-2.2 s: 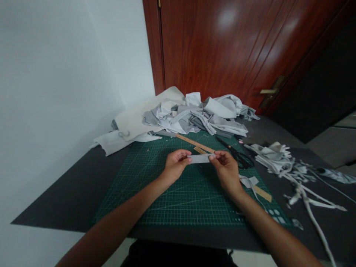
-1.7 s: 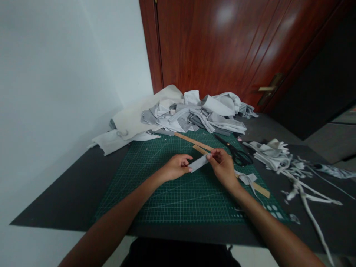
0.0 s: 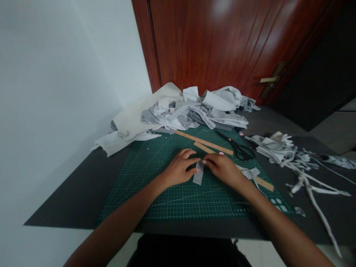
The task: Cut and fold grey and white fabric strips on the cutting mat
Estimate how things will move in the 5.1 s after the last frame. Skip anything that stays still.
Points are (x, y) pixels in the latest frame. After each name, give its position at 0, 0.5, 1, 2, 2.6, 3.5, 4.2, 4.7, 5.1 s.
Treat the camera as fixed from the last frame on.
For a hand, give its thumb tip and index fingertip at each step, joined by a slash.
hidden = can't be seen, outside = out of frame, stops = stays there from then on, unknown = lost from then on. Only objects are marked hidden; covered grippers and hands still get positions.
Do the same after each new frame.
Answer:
short grey fabric strip: (199, 172) (199, 172) (196, 171) (193, 170) (195, 165) (200, 167) stops
left hand: (196, 170)/(201, 160) (195, 176)/(201, 169) (199, 163)/(197, 161) (191, 165)/(191, 158) (197, 158)/(196, 160) (207, 172)/(203, 164) (205, 169)/(204, 165) (207, 170)/(204, 169) (205, 166)/(202, 165)
right hand: (204, 163)/(201, 165) (205, 160)/(202, 163) (202, 156)/(199, 159) (193, 169)/(195, 153) (194, 164)/(197, 160) (202, 156)/(204, 159) (206, 155)/(207, 157) (208, 153)/(209, 157) (205, 156)/(207, 158)

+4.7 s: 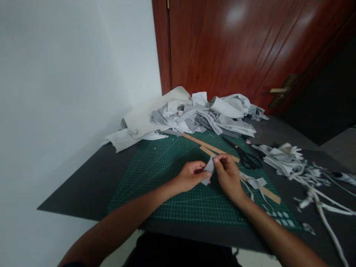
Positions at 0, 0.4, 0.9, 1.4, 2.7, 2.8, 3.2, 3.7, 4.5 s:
short grey fabric strip: (208, 171) (206, 173) (206, 173) (205, 172) (197, 164) (197, 163) (195, 165) (194, 169) (197, 168)
left hand: (214, 174)/(210, 173) (212, 170)/(209, 169) (211, 172)/(207, 171) (207, 164)/(205, 166) (196, 153)/(191, 158) (196, 153)/(191, 158) (196, 156)/(190, 151) (191, 162)/(194, 151) (195, 166)/(193, 152)
right hand: (215, 158)/(216, 161) (212, 160)/(213, 163) (211, 162)/(212, 164) (215, 157)/(209, 161) (199, 169)/(201, 169) (199, 170)/(202, 167) (197, 174)/(196, 175) (200, 180)/(198, 182) (198, 186)/(195, 186)

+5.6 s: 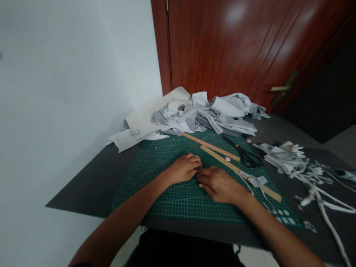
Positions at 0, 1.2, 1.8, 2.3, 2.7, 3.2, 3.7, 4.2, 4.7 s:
small pink tailor's chalk: (228, 159) hidden hidden (218, 156) (215, 166) hidden hidden hidden hidden
left hand: (197, 170)/(203, 169) (201, 173)/(205, 171) (197, 176)/(202, 170) (200, 175)/(197, 174) (197, 174)/(200, 175) (199, 179)/(197, 177) (202, 176)/(198, 175) (200, 171)/(199, 174) (202, 172)/(200, 173)
right hand: (201, 184)/(200, 184) (229, 155)/(224, 153) (227, 158)/(223, 157) (217, 153)/(216, 154) (204, 166)/(202, 170) (206, 171)/(201, 172) (206, 170)/(202, 172) stops

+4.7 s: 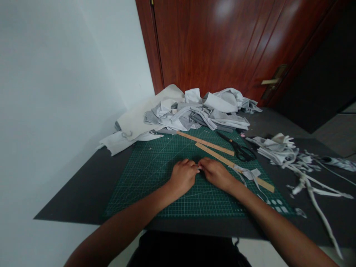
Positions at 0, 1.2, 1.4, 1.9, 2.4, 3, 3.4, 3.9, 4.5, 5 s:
short grey fabric strip: (198, 170) (196, 166) (194, 175) (195, 176) (193, 176) (199, 177) (196, 175) stops
left hand: (197, 170)/(196, 171) (199, 167)/(197, 171) (198, 172)/(193, 178) (189, 174)/(184, 171) (187, 172)/(182, 170) (198, 174)/(199, 178) (193, 176)/(197, 175) (187, 176)/(192, 167) (185, 179)/(190, 163) (182, 176)/(188, 163)

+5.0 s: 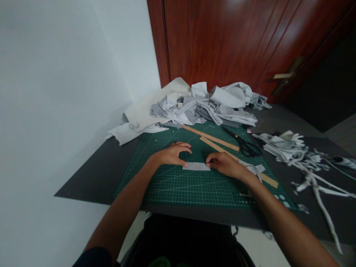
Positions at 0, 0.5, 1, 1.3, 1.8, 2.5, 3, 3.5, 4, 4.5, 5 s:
left hand: (186, 167)/(191, 155) (186, 167)/(192, 155) (186, 166)/(192, 156) (185, 167)/(192, 155) (185, 167)/(192, 155) (187, 165)/(191, 155) (193, 166)/(197, 160) (188, 167)/(195, 159) (188, 167)/(195, 159) (190, 166)/(195, 158) (197, 169)/(202, 167)
right hand: (208, 165)/(207, 166) (204, 165)/(205, 164) (204, 164)/(205, 163) (205, 164)/(205, 163) (205, 164)/(205, 164) (207, 164)/(206, 163) (211, 157)/(208, 154) (208, 164)/(209, 164) (207, 165)/(208, 165) (207, 161)/(208, 164) (209, 158)/(208, 156)

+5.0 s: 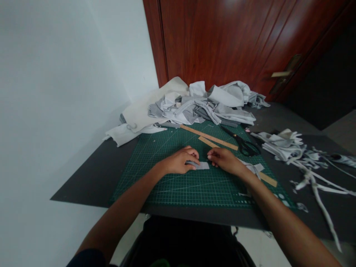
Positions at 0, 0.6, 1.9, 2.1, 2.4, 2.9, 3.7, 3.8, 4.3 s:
right hand: (208, 158)/(207, 156) (205, 156)/(204, 161) (203, 159)/(202, 165) (203, 159)/(202, 165) (202, 159)/(201, 164) (202, 158)/(201, 163) (204, 157)/(204, 162) (204, 158)/(204, 163) (203, 164)/(203, 171)

